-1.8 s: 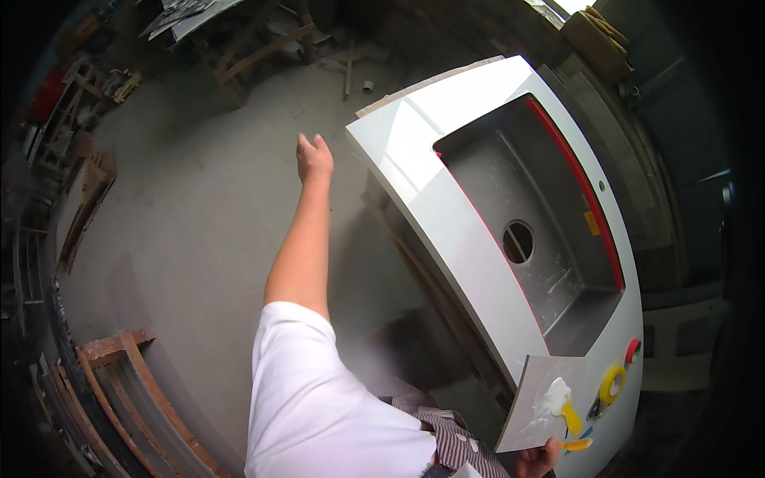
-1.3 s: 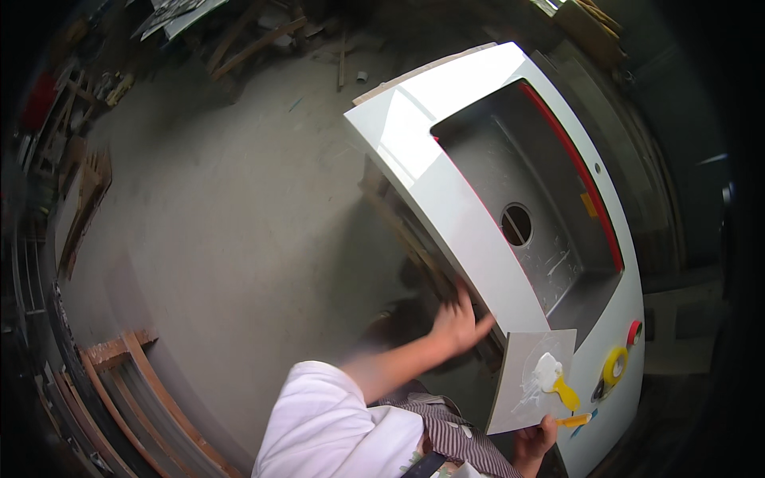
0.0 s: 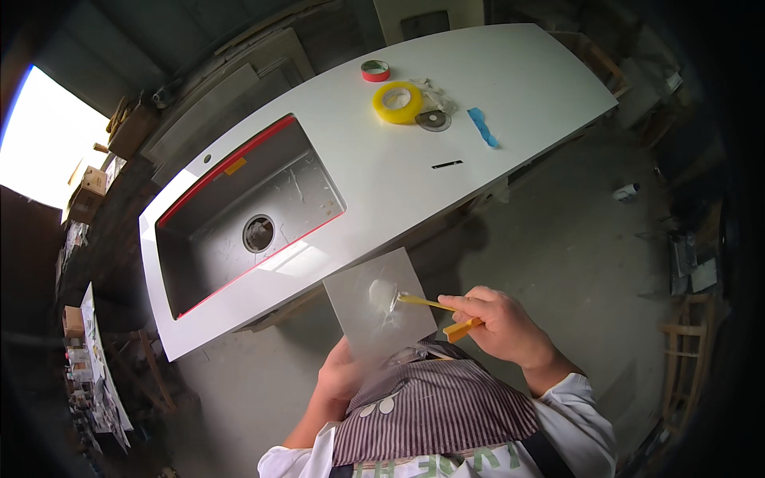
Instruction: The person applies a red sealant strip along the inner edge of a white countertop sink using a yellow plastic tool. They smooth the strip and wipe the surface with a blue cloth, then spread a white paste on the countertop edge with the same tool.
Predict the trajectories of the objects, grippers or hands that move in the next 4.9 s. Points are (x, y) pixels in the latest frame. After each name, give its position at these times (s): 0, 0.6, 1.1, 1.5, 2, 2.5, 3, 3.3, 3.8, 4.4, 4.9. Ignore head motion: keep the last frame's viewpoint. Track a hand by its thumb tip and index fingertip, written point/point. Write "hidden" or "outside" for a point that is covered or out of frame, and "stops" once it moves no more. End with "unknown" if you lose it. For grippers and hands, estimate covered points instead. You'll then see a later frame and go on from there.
square gray mixing tile: (380, 306) (349, 270) (361, 245) (356, 217) (349, 210) (337, 218) (333, 222) (314, 229) (272, 263) (285, 285) (253, 306)
wide yellow plastic scraper: (426, 302) (381, 299) (474, 260) (462, 236) (466, 224) (458, 216) (416, 251) (416, 263) (354, 292) (299, 307) (349, 281)
narrow orange-yellow smoothing tool: (461, 329) (378, 335) (503, 287) (483, 260) (483, 246) (473, 240) (426, 269) (431, 286) (363, 308) (315, 340) (364, 302)
left hand: (376, 358)/(378, 326) (334, 320)/(343, 294) (322, 279)/(336, 261) (322, 240)/(334, 223) (318, 234)/(336, 208) (304, 245)/(323, 217) (292, 247)/(322, 222) (273, 260)/(298, 235) (229, 293)/(254, 272) (263, 325)/(277, 314) (223, 337)/(239, 324)
right hand: (465, 316)/(444, 300) (393, 326)/(382, 303) (472, 289)/(464, 257) (465, 252)/(450, 245) (470, 236)/(458, 234) (460, 229)/(450, 229) (417, 261)/(410, 264) (419, 279)/(414, 279) (354, 304)/(351, 304) (304, 329)/(306, 331) (349, 293)/(342, 294)

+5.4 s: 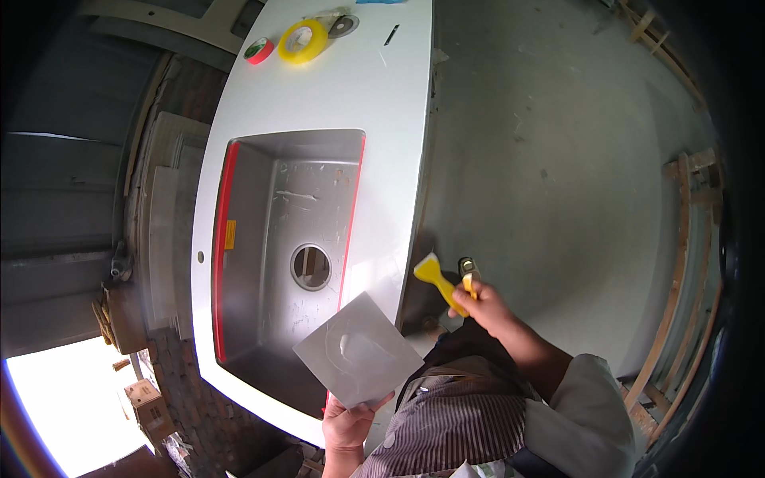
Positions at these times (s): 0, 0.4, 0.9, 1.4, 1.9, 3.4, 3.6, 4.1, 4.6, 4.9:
square gray mixing tile: (359, 351) (353, 389) (368, 399) (359, 422) (333, 436) (336, 458) (328, 460) (319, 463) (323, 460) (312, 449)
wide yellow plastic scraper: (441, 283) (415, 324) (384, 410) (416, 349) (401, 362) (365, 466) (392, 432) (385, 425) outside (335, 464)
narrow orange-yellow smoothing tool: (469, 284) (435, 328) (428, 415) (451, 347) (421, 364) (386, 469) (420, 439) (400, 432) outside (414, 407)
left hand: (364, 409)/(358, 377) (355, 441)/(351, 416) (380, 441)/(379, 417) (368, 462)/(365, 449) (338, 472)/(334, 461) outside/(339, 467) outside/(327, 472) outside/(314, 475) outside/(325, 468) (309, 476)/(312, 452)
right hand: (453, 291)/(450, 296) (424, 333)/(423, 336) (412, 415)/(399, 412) (430, 359)/(424, 355) (409, 371)/(405, 371) (385, 468)/(370, 460) (400, 443)/(395, 437) (391, 433)/(390, 431) outside (415, 417)/(415, 406)

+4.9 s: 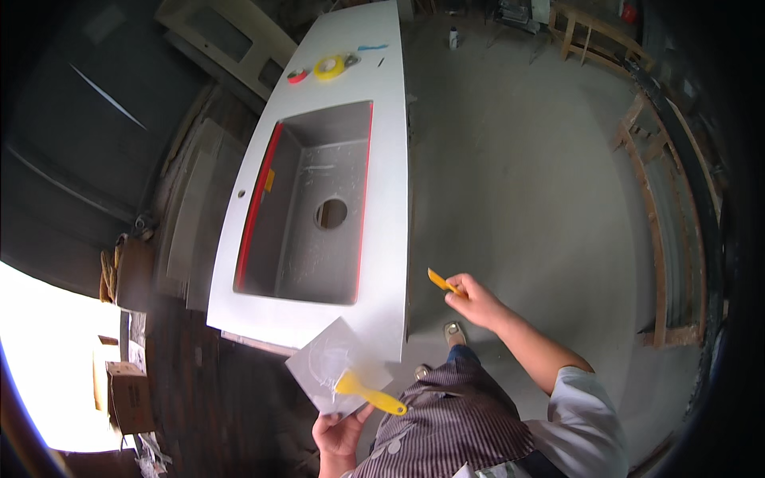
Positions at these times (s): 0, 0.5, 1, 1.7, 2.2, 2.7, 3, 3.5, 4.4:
square gray mixing tile: (338, 370) (312, 360) (311, 319) (336, 243) (344, 217) (347, 238) (345, 262) (349, 301) (313, 349)
wide yellow plastic scraper: (368, 393) (342, 385) (326, 345) (349, 261) (365, 235) (376, 260) (377, 289) (382, 327) (343, 380)
narrow orange-yellow smoothing tool: (442, 282) (412, 123) (417, 102) (401, 71) (399, 77) (401, 93) (402, 109) (405, 144) (405, 235)
left hand: (334, 418)/(337, 383) (312, 414)/(314, 393) (311, 386)/(314, 365) (333, 279)/(340, 268) (343, 247)/(348, 240) (341, 275)/(346, 258) (340, 307)/(340, 285) (345, 349)/(344, 349) (309, 404)/(305, 368)
right hand: (446, 291)/(443, 285) (417, 130)/(419, 125) (417, 104)/(419, 100) (403, 73)/(404, 70) (400, 82)/(401, 79) (402, 101)/(402, 97) (404, 118)/(403, 113) (407, 155)/(407, 146) (407, 252)/(407, 235)

